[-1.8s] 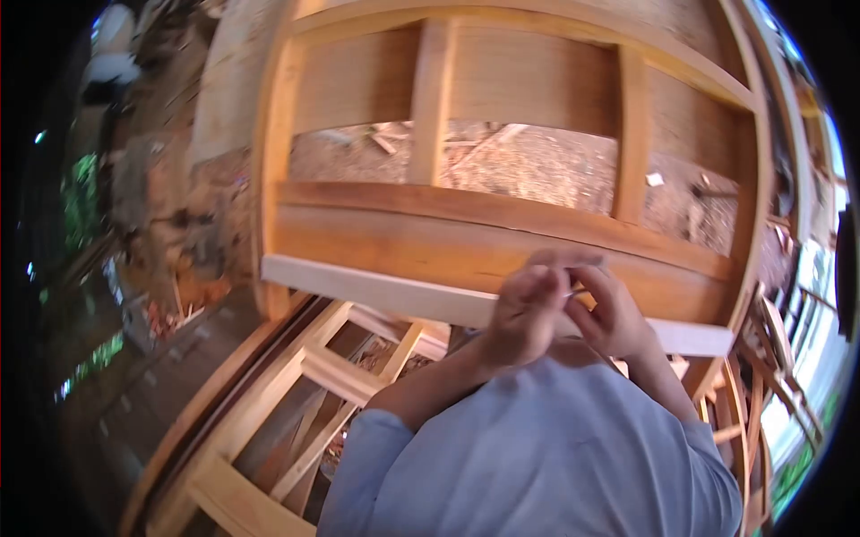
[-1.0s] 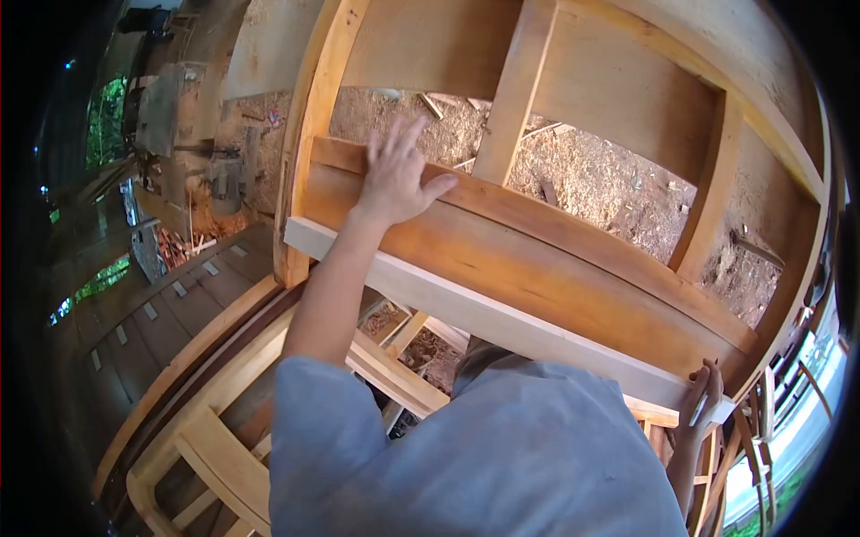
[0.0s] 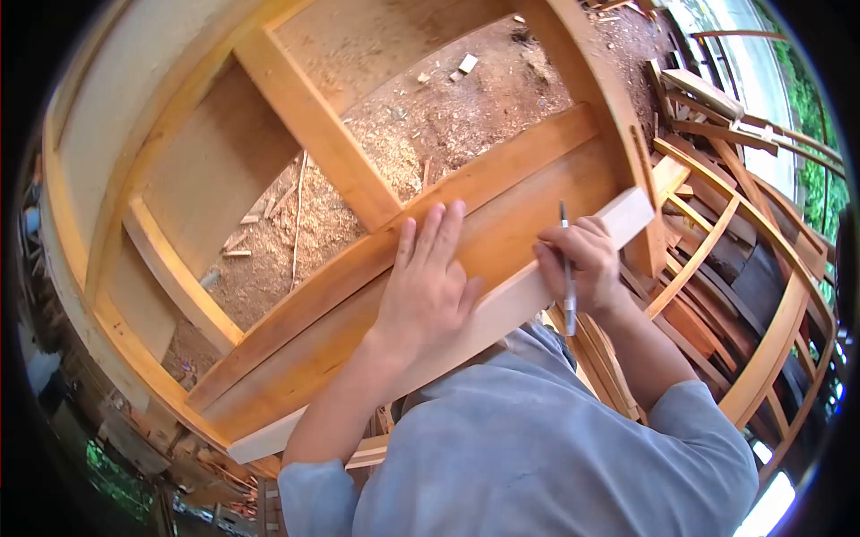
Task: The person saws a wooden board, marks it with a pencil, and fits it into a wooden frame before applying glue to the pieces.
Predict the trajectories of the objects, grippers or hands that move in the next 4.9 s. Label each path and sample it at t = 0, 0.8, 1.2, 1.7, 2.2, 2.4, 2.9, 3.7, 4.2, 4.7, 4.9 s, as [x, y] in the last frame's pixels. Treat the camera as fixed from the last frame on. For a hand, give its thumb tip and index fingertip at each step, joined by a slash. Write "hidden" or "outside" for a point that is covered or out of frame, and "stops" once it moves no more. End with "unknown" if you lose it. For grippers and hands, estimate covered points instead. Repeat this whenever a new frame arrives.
long pale wooden board: [450, 342] [424, 318] [382, 325] [301, 297] [318, 273] [314, 272] [344, 241] [339, 236] [335, 241] [329, 254] [322, 273]
pen: [567, 268] [639, 265] [630, 237] [649, 161] [624, 158] [604, 151] [660, 114] [625, 121] [607, 99] [618, 108] [623, 112]
left hand: [474, 278]/[448, 269] [557, 169]/[516, 136] [383, 388]/[357, 376] [324, 358]/[283, 352] [322, 324]/[286, 317] [323, 326]/[281, 311] [438, 263]/[407, 200] [537, 168]/[511, 133] [541, 171]/[512, 141] [543, 167]/[513, 145] [538, 174]/[493, 141]
right hand: [542, 242]/[547, 237] [617, 252]/[617, 214] [623, 228]/[610, 200] [635, 166]/[637, 114] [617, 157]/[608, 111] [594, 158]/[587, 115] [642, 88]/[618, 68] [635, 110]/[621, 111] [592, 99]/[587, 91] [592, 94]/[586, 91] [606, 88]/[622, 68]

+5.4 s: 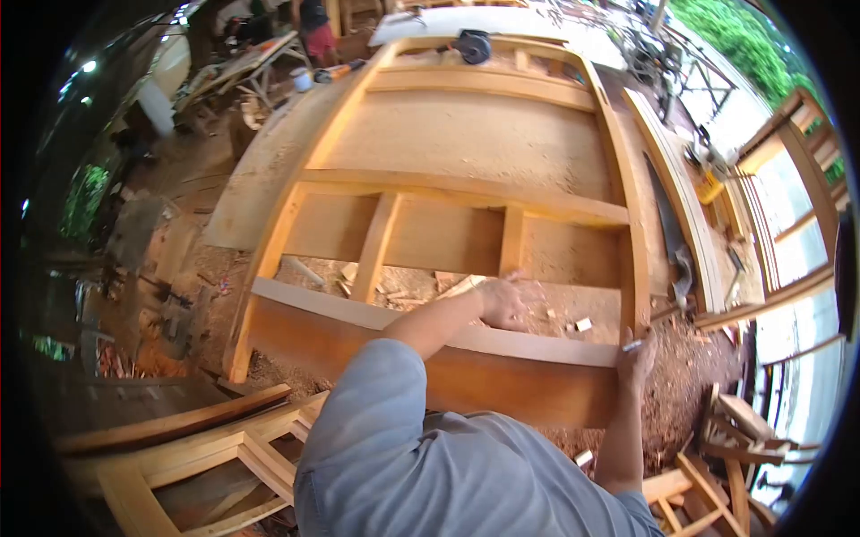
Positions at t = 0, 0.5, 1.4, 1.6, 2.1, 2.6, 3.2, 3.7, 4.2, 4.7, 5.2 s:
long pale wooden board: [441, 334] [442, 352] [441, 398] [435, 390] [437, 348] [380, 318] [348, 305] [353, 303] [425, 331] [429, 334] [440, 226]
pen: [633, 345] [644, 352] hidden hidden hidden [580, 349] [334, 305] [333, 309] [398, 338] [481, 371] [502, 282]
left hand: [523, 325]/[527, 305] [515, 233]/[497, 241] [376, 298]/[366, 290] [380, 214]/[370, 224] [418, 234]/[412, 228] [254, 294]/[244, 283] [257, 292]/[263, 287] [256, 296]/[259, 288] [284, 311]/[294, 293] [304, 316]/[305, 298] [279, 325]/[285, 315]
right hand: [628, 326]/[649, 323] [643, 329]/[659, 336] [656, 337]/[662, 344] [655, 334]/[662, 343] [646, 325]/[655, 336] [578, 319]/[582, 305] [325, 320]/[329, 295] [331, 318]/[329, 298] [320, 324]/[326, 302] [490, 349]/[508, 356] [471, 222]/[452, 220]

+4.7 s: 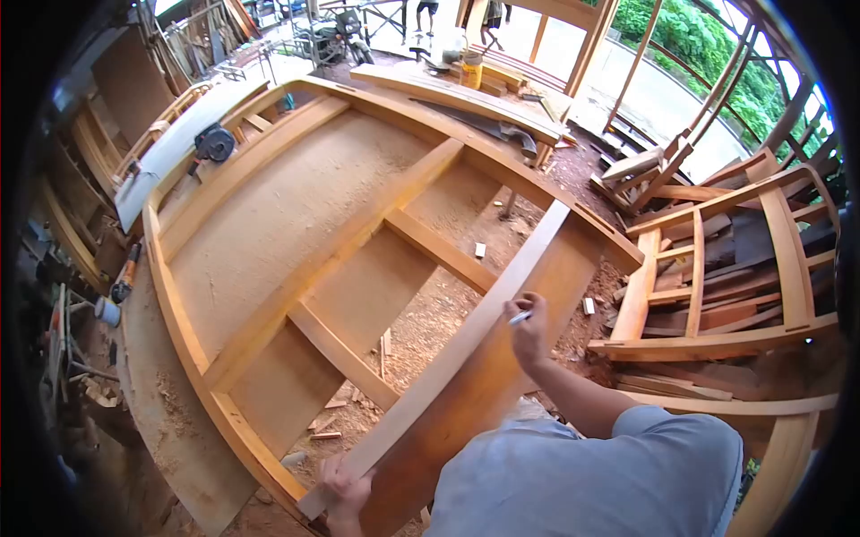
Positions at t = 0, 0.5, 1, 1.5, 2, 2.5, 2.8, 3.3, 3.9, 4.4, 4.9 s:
long pale wooden board: [457, 352] [389, 261] [386, 201] [411, 188] [405, 189] [357, 232] [355, 284] [442, 329] [458, 340] [453, 348] [458, 330]
pen: [520, 317] [469, 249] [404, 171] [405, 155] [416, 158] [418, 195] [445, 227] [488, 281] [510, 292] [540, 289] [583, 286]
left hand: [372, 470]/[354, 459] [396, 490]/[383, 480] [437, 247]/[453, 258] [436, 203]/[465, 212] [421, 194]/[451, 202] [410, 267]/[459, 273] [418, 436]/[407, 424] [341, 516]/[320, 494] [349, 492]/[336, 465] [354, 476]/[338, 451] [390, 434]/[366, 420]
right hand: [507, 299]/[518, 290] [413, 233]/[391, 252] [375, 178]/[360, 190] [376, 169]/[360, 177] [378, 165]/[361, 174] [397, 189]/[383, 205] [355, 249]/[350, 268] [482, 272]/[474, 283] [509, 291]/[520, 296] [523, 286]/[521, 295] [586, 290]/[580, 294]

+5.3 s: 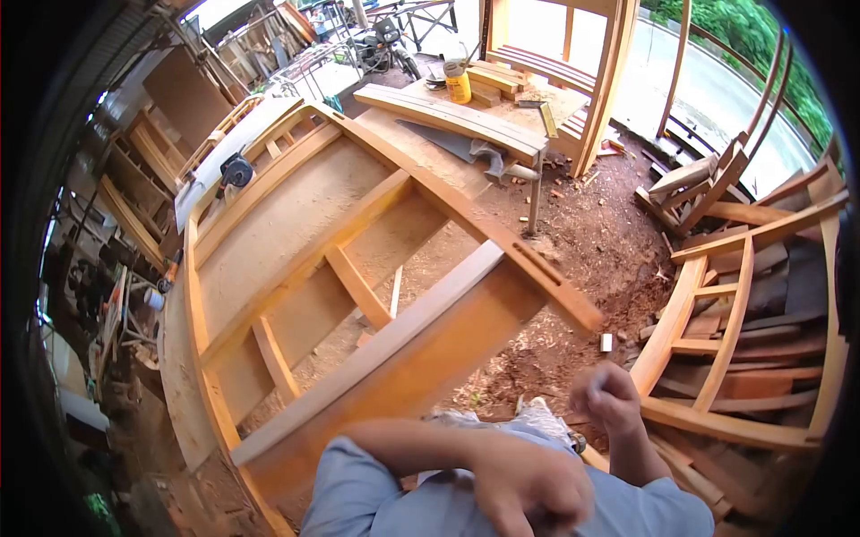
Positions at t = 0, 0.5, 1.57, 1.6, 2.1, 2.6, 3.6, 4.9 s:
pen: [597, 384] hidden hidden hidden [642, 51] [613, 38] [541, 80] [541, 80]
short wooden block: [494, 77] [494, 77] [494, 77] [494, 77] [494, 77] [494, 77] [486, 75] [516, 106]
short wooden block: hidden hidden hidden hidden hidden hidden [499, 81] [529, 72]
left hand: [551, 535]/[558, 510] [751, 374]/[732, 355] [676, 116]/[664, 122] [677, 110]/[664, 117] [668, 76]/[662, 77] [602, 46]/[599, 44] [503, 87]/[493, 95] [538, 108]/[520, 121]
right hand: [596, 394]/[585, 388] [778, 367]/[776, 362] [681, 131]/[678, 130] [680, 130]/[677, 129] [640, 64]/[638, 70] [612, 59]/[610, 65] [520, 91]/[521, 98] [560, 90]/[549, 89]

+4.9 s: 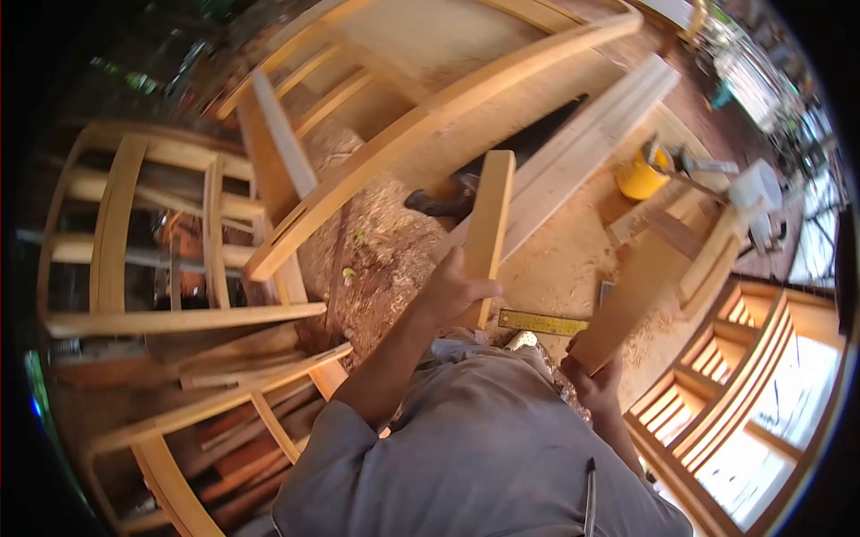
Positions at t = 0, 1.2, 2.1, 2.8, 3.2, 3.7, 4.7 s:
short wooden block: [488, 231] [339, 184] [330, 98] [428, 48] stops
short wooden block: [629, 298] [370, 215] [352, 118] [447, 62] stops
yellow glue can with stick: [642, 173] [642, 173] [648, 174] [438, 147] [419, 144] [338, 145] [288, 176]
left hand: [498, 282]/[487, 246] [347, 257]/[347, 239] [336, 133]/[335, 126] [423, 58]/[416, 59] [306, 171]/[307, 188] [295, 216]/[296, 210] [231, 197]/[232, 197]
right hand: [568, 360]/[580, 336] [347, 251]/[363, 233] [646, 157]/[674, 168] [420, 148]/[460, 131] [398, 151]/[429, 129] [320, 156]/[355, 125] [272, 182]/[305, 165]

